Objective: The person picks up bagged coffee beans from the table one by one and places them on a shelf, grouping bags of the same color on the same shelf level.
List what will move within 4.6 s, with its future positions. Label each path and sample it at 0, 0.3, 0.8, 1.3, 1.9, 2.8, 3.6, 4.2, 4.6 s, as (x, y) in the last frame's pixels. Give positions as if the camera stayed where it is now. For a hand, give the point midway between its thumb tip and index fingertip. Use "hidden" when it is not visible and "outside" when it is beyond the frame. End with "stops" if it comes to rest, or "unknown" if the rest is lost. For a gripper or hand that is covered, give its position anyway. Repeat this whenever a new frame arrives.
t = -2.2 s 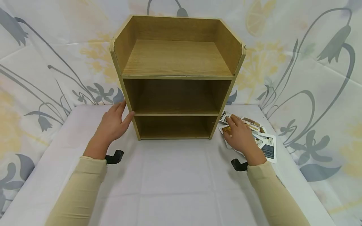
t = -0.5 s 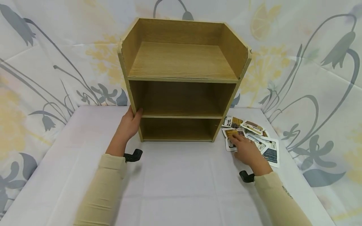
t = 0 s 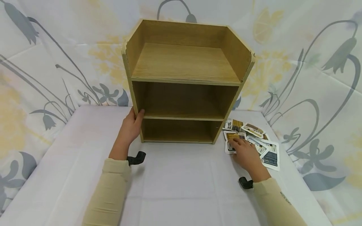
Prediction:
white and mustard-yellow coffee bag: (235, 141) (235, 141) (235, 135) (234, 134) (241, 127) (248, 123) (256, 114) (254, 107) (252, 99)
right hand: (232, 146) (232, 145) (234, 140) (237, 137) (243, 130) (253, 122) (265, 115) (266, 109) (264, 101)

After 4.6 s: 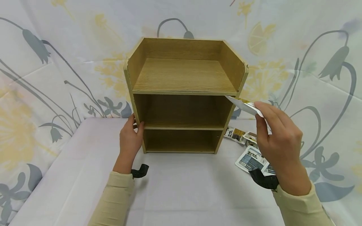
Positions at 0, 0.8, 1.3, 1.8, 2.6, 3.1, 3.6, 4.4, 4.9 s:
white and mustard-yellow coffee bag: (245, 107) (230, 94) (220, 89) (215, 88) (214, 82) (210, 78) (208, 76) (208, 76) (211, 77)
right hand: (257, 108) (243, 96) (232, 91) (218, 91) (211, 87) (208, 83) (205, 80) (208, 82) (223, 92)

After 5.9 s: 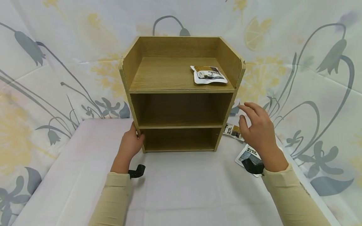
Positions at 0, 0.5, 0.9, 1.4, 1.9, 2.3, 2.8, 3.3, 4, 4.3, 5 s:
white and brown coffee bag: hidden hidden (252, 135) (252, 135) (251, 134) (251, 134) (251, 135) (252, 134) (254, 132) (254, 129) (254, 126)
right hand: (242, 110) (243, 118) (244, 123) (245, 129) (247, 132) (247, 133) (246, 133) (248, 134) (253, 131) (256, 128) (258, 124)

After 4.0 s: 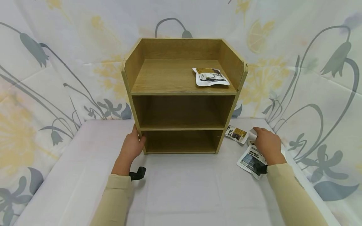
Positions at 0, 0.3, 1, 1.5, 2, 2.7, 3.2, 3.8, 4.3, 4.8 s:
white and brown coffee bag: (256, 134) (256, 131) (256, 129) (253, 122) (251, 123) (250, 120) (245, 118) (230, 112) (223, 107) (214, 105)
right hand: (256, 133) (258, 131) (260, 126) (259, 123) (258, 120) (259, 117) (256, 115) (244, 111) (237, 108) (227, 106)

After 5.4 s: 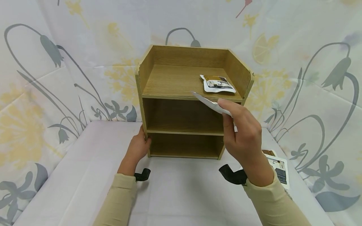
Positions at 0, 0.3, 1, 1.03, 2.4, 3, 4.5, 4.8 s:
white and brown coffee bag: (212, 104) (207, 102) (193, 98) (192, 98) (183, 93) (180, 90) (170, 83) (170, 82)
right hand: (223, 107) (216, 106) (202, 104) (201, 104) (186, 101) (180, 96) (169, 88) (168, 88)

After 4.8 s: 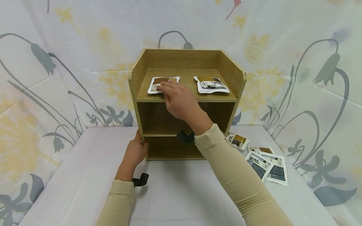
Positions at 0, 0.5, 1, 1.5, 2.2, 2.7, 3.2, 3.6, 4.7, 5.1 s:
right hand: (162, 90) (165, 90) (172, 98) (183, 104) (201, 115) (211, 125) (219, 133) (223, 141) (230, 155) (236, 159)

